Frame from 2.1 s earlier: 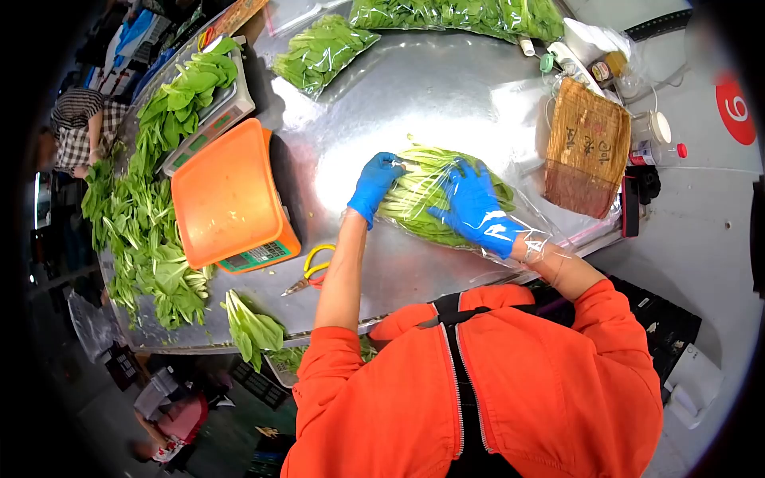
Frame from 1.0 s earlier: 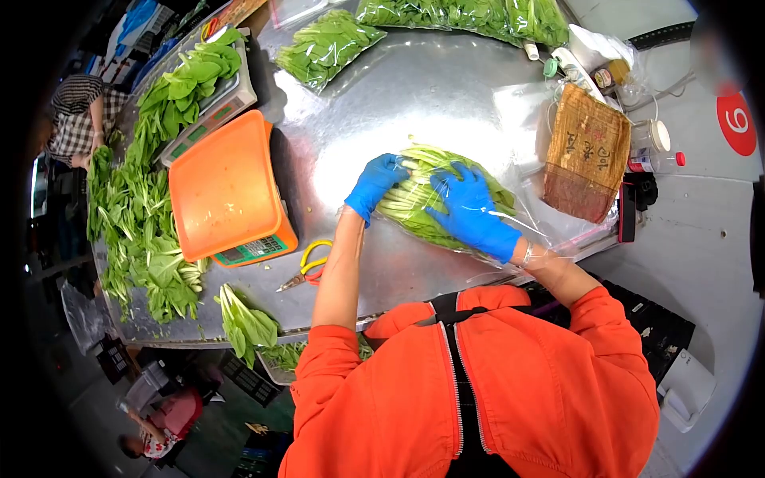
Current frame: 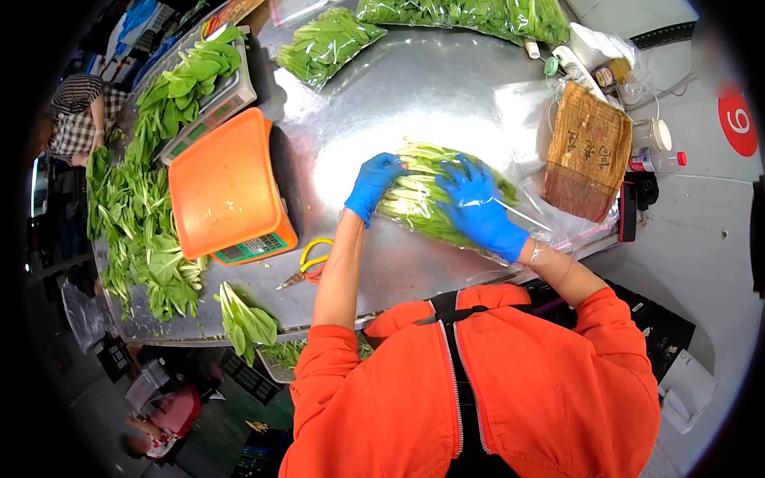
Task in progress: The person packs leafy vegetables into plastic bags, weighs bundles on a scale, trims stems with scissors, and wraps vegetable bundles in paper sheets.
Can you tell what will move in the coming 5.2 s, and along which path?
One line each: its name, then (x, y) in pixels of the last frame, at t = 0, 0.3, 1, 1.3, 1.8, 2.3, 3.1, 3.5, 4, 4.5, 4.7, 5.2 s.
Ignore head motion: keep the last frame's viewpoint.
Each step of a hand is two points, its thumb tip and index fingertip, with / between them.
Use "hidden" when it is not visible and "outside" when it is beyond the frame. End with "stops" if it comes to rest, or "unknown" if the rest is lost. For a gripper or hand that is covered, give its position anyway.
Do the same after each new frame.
clear plastic bag of leafy greens: (440, 196) (442, 190) (469, 203) (458, 214) (441, 214) (434, 218) (433, 212) (424, 229) (408, 212) (407, 220) (414, 232) (396, 141)
left hand: (408, 166)/(403, 166) (400, 165)/(393, 154) (445, 185)/(438, 153) (426, 214)/(401, 187) (383, 179)/(362, 165) (386, 206)/(383, 207) (398, 143)/(402, 142) (337, 188)/(345, 188) (385, 290)/(387, 281) (364, 284)/(361, 274) (325, 246)/(328, 237) (327, 228)/(330, 218)
right hand: (442, 203)/(440, 177) (448, 200)/(447, 170) (575, 202)/(549, 189) (567, 197)/(560, 183) (606, 152)/(600, 147) (509, 166)/(497, 169) (497, 156)/(488, 157) (517, 174)/(497, 170) (479, 245)/(470, 241) (511, 202)/(497, 195) (500, 174)/(486, 169) (499, 162)/(495, 153)

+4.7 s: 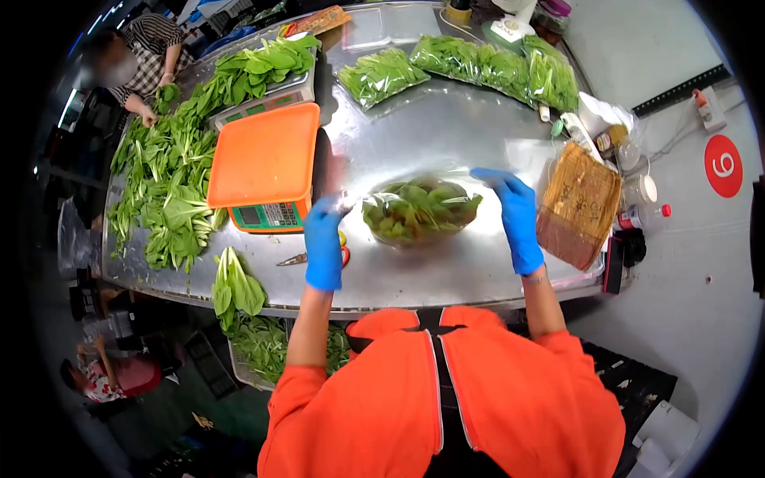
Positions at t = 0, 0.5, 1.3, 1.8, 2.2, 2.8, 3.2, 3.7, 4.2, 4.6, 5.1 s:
clear plastic bag of leafy greens: (420, 209) (424, 138) (410, 156) (406, 168) (402, 168) (393, 166) (395, 162) (413, 157) (414, 156) (415, 153) (423, 176)
thin clear plastic strip: hidden hidden hidden hidden hidden (426, 250) (503, 302) (505, 327) hidden hidden hidden
left hand: (348, 201)/(353, 196) (352, 193)/(358, 184) (377, 213)/(381, 211) (381, 240)/(383, 241) (380, 247)/(382, 248) (381, 247)/(381, 250) (381, 248)/(383, 252) (380, 251)/(382, 254) (375, 255)/(377, 257) (377, 225)/(386, 206) (376, 227)/(378, 218)
right hand: (492, 180)/(483, 176) (494, 174)/(491, 164) (451, 173)/(449, 168) (474, 209)/(473, 208) (443, 232)/(443, 219) (383, 261)/(387, 255) (522, 309)/(523, 318) (525, 310)/(522, 317) (546, 350)/(564, 341) (490, 229)/(492, 198) (471, 220)/(464, 214)

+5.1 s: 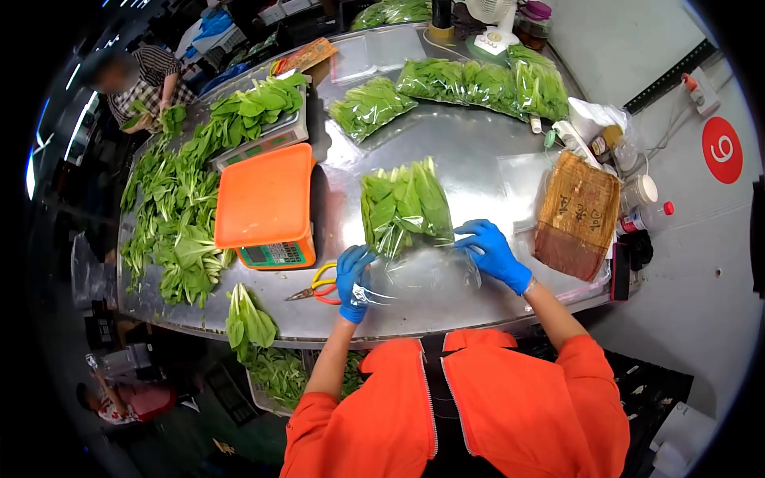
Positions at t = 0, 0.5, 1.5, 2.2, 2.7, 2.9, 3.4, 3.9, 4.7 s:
clear plastic bag of leafy greens: (406, 213) (408, 230) (407, 219) (397, 220) (410, 220) (427, 185) (432, 128) (423, 113) (423, 113)
left hand: (372, 261)/(373, 253) (362, 256)/(373, 260) (362, 198)/(366, 203) (366, 199)/(354, 202) (360, 196)/(358, 195) (356, 196)/(355, 191) (356, 307)/(350, 296) (265, 306)/(228, 303) (173, 140)/(178, 143)
right hand: (464, 247)/(457, 241) (458, 246)/(452, 238) (434, 175)/(427, 185) (400, 208)/(403, 180) (433, 189)/(440, 192) (438, 154)/(444, 157) (414, 157)/(420, 130) (389, 223)/(390, 196) (259, 77)/(280, 70)

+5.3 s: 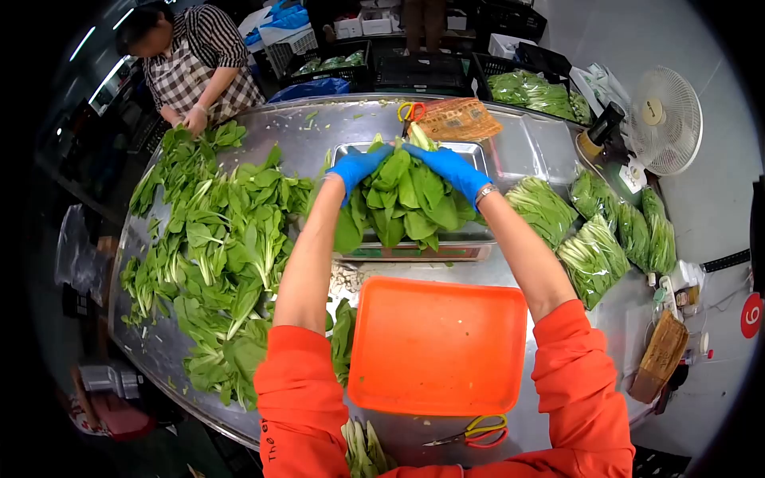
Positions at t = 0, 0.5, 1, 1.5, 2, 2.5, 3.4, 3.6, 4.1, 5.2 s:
large bunch of bok choy: (400, 197) (383, 214) (450, 433) (451, 357) (450, 356) (439, 359) stops
bok choy stalk: hidden hidden hidden hidden (512, 366) (565, 381) outside outside (360, 444) (375, 451)
brown board with writing: (659, 356) (659, 356) (659, 356) (659, 356) (659, 356) (659, 356) (659, 356) (659, 356) (659, 360) (680, 332)
left hand: (396, 149)/(361, 152) (385, 215)/(336, 160) outside/(417, 426) (470, 352)/(405, 311) (489, 360)/(485, 317) (483, 362)/(489, 324) outside/(478, 471) outside (369, 434)/(336, 420) (378, 449)/(351, 435)
right hand: (408, 151)/(421, 162) (380, 215)/(409, 146) outside/(490, 426) (500, 372)/(490, 357) (513, 331)/(499, 332) (589, 355)/(579, 342) outside/(508, 457) (545, 444)/(544, 430) (637, 348)/(655, 344) (677, 358)/(684, 347)

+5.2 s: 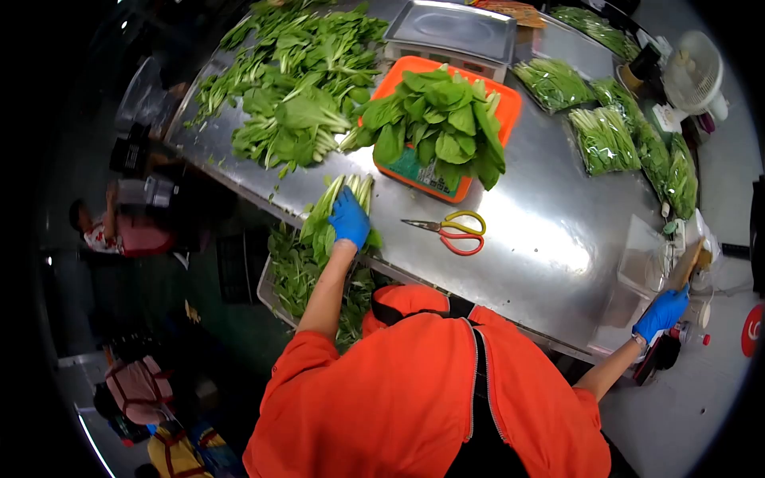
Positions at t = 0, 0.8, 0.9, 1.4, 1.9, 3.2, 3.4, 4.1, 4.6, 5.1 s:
bok choy stalk: hidden hidden hidden (468, 148) (565, 206) (357, 215) (357, 215) hidden hidden hidden
single-leaf bok choy stalk: hidden hidden hidden hidden (482, 144) (482, 144) (482, 144) (501, 148) (474, 255) (349, 218)
brown board with writing: (684, 272) (605, 258) stops
left hand: (360, 214)/(344, 188) (490, 106)/(496, 77) (477, 123)/(486, 95) (452, 117)/(473, 99) (464, 127)/(483, 107) (343, 195)/(332, 181) (345, 189)/(325, 175) (459, 133)/(464, 109) (492, 235)/(493, 200) (349, 207)/(338, 183)
right hand: (676, 291)/(685, 284) (493, 93)/(509, 91) (493, 95)/(506, 92) (509, 101)/(511, 107) (628, 177)/(630, 185) (564, 223)/(583, 213) (536, 150)/(549, 138) (524, 106)/(534, 100) (544, 206)/(543, 191) (568, 244)/(582, 242)

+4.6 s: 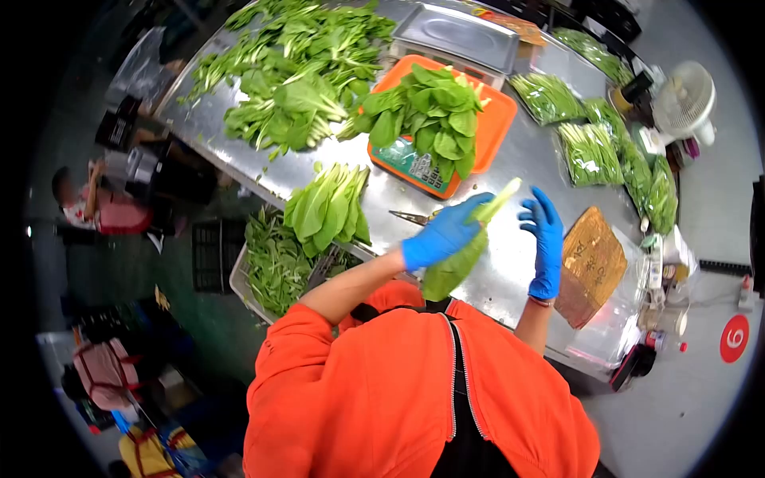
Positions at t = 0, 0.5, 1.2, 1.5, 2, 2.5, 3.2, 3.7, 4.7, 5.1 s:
large bunch of bok choy: (424, 114) (424, 114) (427, 122) (425, 125) (426, 124) (410, 119) (358, 273) (362, 301) stops
single-leaf bok choy stalk: (467, 243) (337, 206) hidden hidden hidden hidden hidden hidden hidden hidden
yellow and red handled scissors: (416, 219) (416, 219) (416, 219) (416, 219) (416, 219) (416, 219) (416, 219) (426, 225) (403, 234) (401, 226)
left hand: (485, 225)/(488, 192) (338, 193)/(331, 169) (457, 66)/(439, 76) (467, 79)/(439, 83) (458, 76)/(454, 93) (426, 131)/(418, 87) (333, 285)/(364, 249) (329, 315)/(362, 277) (335, 328)/(384, 278) (328, 330)/(377, 279)
right hand: (535, 204)/(533, 190) (550, 247)/(563, 247) (487, 94)/(489, 110) (462, 88)/(469, 103) (461, 95)/(455, 92) (410, 133)/(458, 90) (433, 338)/(387, 295) (434, 233)/(429, 208) (428, 259)/(390, 219) (417, 251)/(389, 211)

